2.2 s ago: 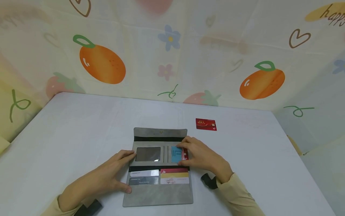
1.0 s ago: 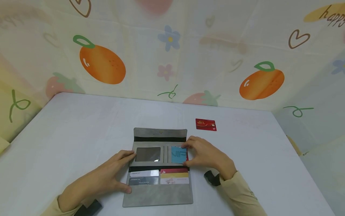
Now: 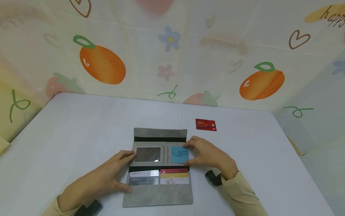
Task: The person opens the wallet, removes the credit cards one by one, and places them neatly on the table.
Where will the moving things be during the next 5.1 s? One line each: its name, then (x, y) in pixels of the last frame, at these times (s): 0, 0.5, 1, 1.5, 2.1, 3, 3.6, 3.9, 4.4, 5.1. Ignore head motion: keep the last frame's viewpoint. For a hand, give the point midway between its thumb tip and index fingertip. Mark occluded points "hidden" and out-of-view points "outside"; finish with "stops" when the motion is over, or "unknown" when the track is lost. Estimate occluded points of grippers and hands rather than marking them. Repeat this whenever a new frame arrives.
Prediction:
blue VIP card: (180, 155) (181, 154) (182, 155) (183, 154) (184, 155) (185, 151) (197, 142) (203, 140) (208, 135) (209, 137)
right hand: (181, 156) (184, 155) (185, 155) (185, 154) (186, 153) (189, 150) (201, 141) (206, 139) (212, 132) (212, 133)

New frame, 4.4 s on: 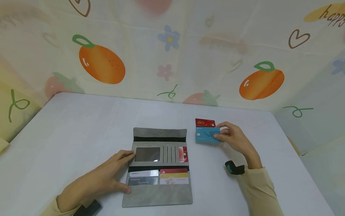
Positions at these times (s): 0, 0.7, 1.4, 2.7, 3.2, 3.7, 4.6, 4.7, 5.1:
right hand: (212, 132) (212, 132) (212, 135) (212, 136) (207, 135) (201, 137) (188, 145) (186, 147) (180, 152)

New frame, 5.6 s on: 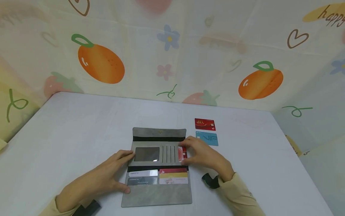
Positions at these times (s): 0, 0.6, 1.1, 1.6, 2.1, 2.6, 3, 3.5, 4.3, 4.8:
white card with pink circles: (181, 154) (181, 154) (181, 154) (182, 154) (184, 154) (185, 155) (185, 155) (188, 154) (191, 153) (198, 153)
right hand: (177, 154) (177, 155) (178, 156) (180, 156) (183, 155) (184, 154) (186, 153) (188, 151) (192, 150) (200, 150)

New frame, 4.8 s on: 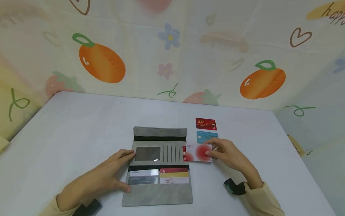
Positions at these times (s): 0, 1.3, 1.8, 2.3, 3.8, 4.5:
white card with pink circles: (199, 152) (209, 156) (210, 155) (210, 155) (210, 155) hidden
right hand: (201, 149) (211, 152) (212, 152) (212, 152) (197, 153) (187, 153)

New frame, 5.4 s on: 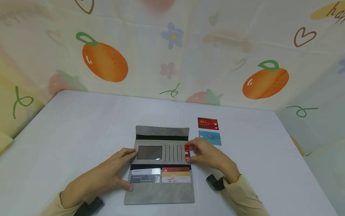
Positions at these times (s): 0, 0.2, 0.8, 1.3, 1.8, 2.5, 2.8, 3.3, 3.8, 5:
red VIP card: (187, 154) (188, 154) (188, 154) (189, 153) (190, 152) (193, 153) (195, 153) (196, 153) (198, 154) (204, 149)
right hand: (183, 153) (184, 153) (184, 154) (187, 152) (185, 151) (191, 151) (192, 151) (196, 151) (198, 150) (203, 143)

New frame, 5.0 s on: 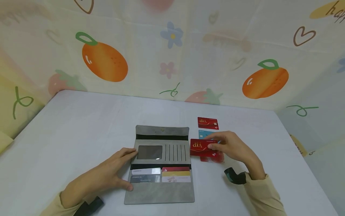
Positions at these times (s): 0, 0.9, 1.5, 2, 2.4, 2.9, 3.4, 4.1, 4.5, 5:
red VIP card: (204, 148) (215, 158) (221, 158) (227, 153) (228, 152) (232, 143) (233, 136) (236, 130) (236, 128) (234, 127)
right hand: (203, 143) (213, 152) (219, 153) (224, 149) (227, 147) (232, 138) (235, 131) (238, 125) (237, 123) (235, 122)

